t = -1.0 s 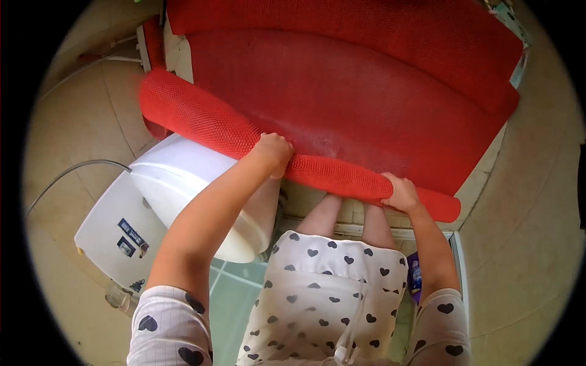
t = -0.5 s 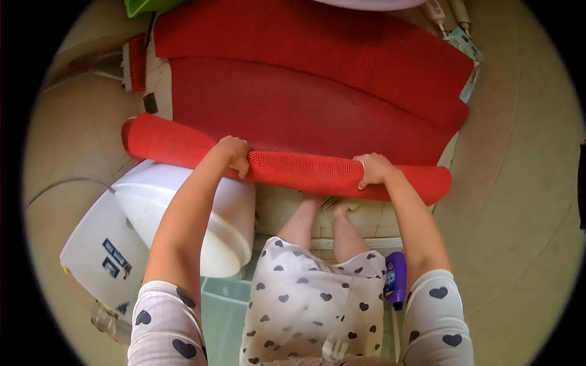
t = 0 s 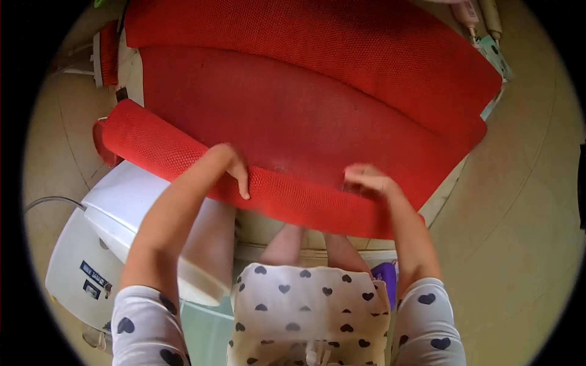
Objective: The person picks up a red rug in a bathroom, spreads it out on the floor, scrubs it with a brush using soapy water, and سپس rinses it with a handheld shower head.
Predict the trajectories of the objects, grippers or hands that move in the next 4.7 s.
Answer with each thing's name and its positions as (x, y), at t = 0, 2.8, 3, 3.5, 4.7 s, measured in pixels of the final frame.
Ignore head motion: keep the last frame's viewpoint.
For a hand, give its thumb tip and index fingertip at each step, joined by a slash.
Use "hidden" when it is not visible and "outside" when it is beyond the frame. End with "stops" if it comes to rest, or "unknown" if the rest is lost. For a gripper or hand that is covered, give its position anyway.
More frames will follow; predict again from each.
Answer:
red rubber mesh mat: (293, 124) (290, 126) (293, 125) (101, 239) (243, 184)
left hand: (244, 200)/(235, 175) (251, 207)/(244, 185) (238, 210)/(232, 186) (138, 333)/(109, 306) (147, 247)/(121, 244)
right hand: (346, 180)/(348, 167) (360, 210)/(359, 168) (362, 212)/(363, 194) (444, 324)/(444, 319) (371, 268)/(362, 262)

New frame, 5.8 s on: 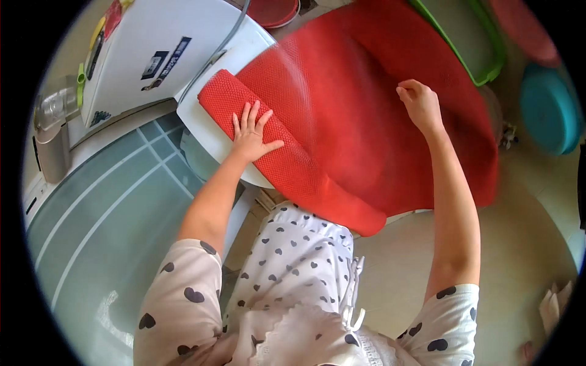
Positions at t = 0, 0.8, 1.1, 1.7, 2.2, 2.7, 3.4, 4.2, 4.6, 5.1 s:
red rubber mesh mat: (353, 124) (382, 98) (368, 95) (333, 107) (341, 113) (364, 119) (354, 115) (359, 132) (360, 134) (362, 137)
metal shower hose: (229, 38) (229, 38) (229, 38) (229, 38) outside (530, 109) (418, 85) (393, 136) (403, 137) (371, 135)
left hand: (281, 142)/(269, 111) (297, 153)/(287, 120) (296, 156)/(286, 123) (297, 154)/(291, 119) (298, 156)/(291, 121) (286, 149)/(279, 114) (291, 151)/(283, 115) (287, 148)/(276, 111) unknown

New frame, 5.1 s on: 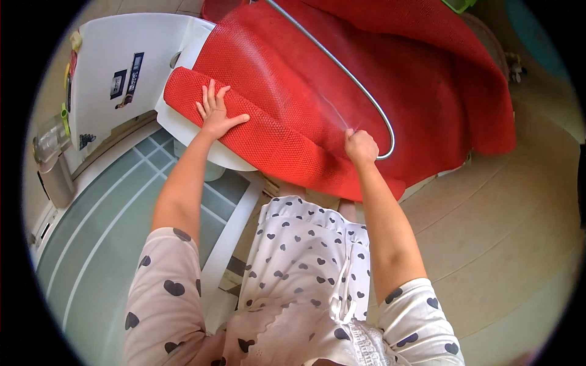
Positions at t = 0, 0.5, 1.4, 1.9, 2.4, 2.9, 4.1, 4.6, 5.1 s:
red rubber mesh mat: (344, 86) (350, 90) hidden hidden hidden hidden (339, 37) (332, 40) (325, 43)
metal shower hose: (357, 82) (365, 68) (353, 52) (333, 71) (336, 58) (340, 57) outside hidden hidden
right hand: (350, 130)/(356, 142) (334, 111)/(340, 122) (319, 83)/(329, 90) (321, 102)/(323, 114) (314, 93)/(317, 106) (310, 86)/(313, 98) unknown

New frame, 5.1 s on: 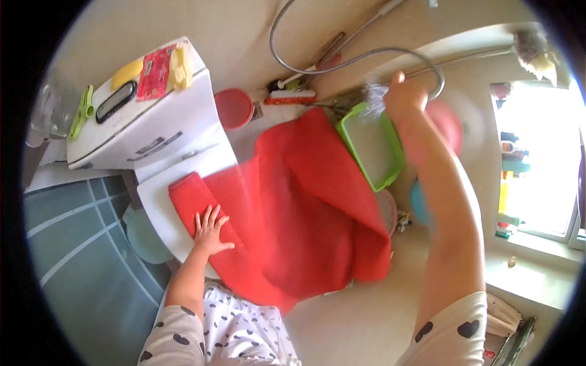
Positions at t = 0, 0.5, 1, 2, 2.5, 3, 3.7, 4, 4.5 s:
red rubber mesh mat: (293, 215) (283, 218) (283, 219) (292, 226) (289, 228) (288, 226) (285, 223) (275, 229) hidden
metal shower hose: (366, 55) (322, 203) (266, 204) (290, 209) (281, 205) (294, 207) (282, 209) (297, 215) (292, 224)
left hand: (231, 248)/(225, 219) (227, 240)/(223, 210) (217, 231)/(213, 201) stops
right hand: (395, 92)/(402, 80) (292, 241)/(298, 246) (272, 229)/(271, 235) (275, 224)/(274, 227) (269, 220)/(268, 223) (272, 220)/(271, 221) (270, 231)/(270, 228) (277, 239)/(277, 239) (273, 252)/(273, 252)

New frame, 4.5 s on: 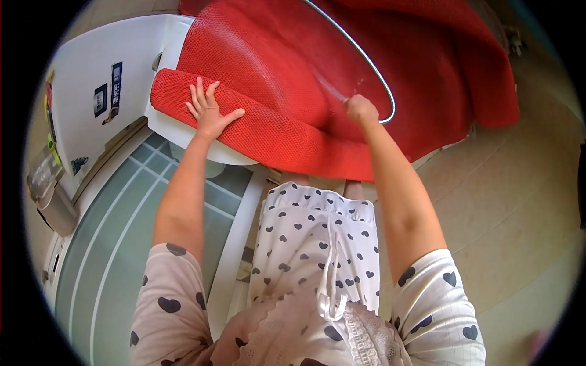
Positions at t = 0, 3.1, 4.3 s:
metal shower hose: (364, 55) (412, 103) (424, 102)
right hand: (350, 106)/(353, 107) (410, 162)/(410, 162) (429, 156)/(423, 164)

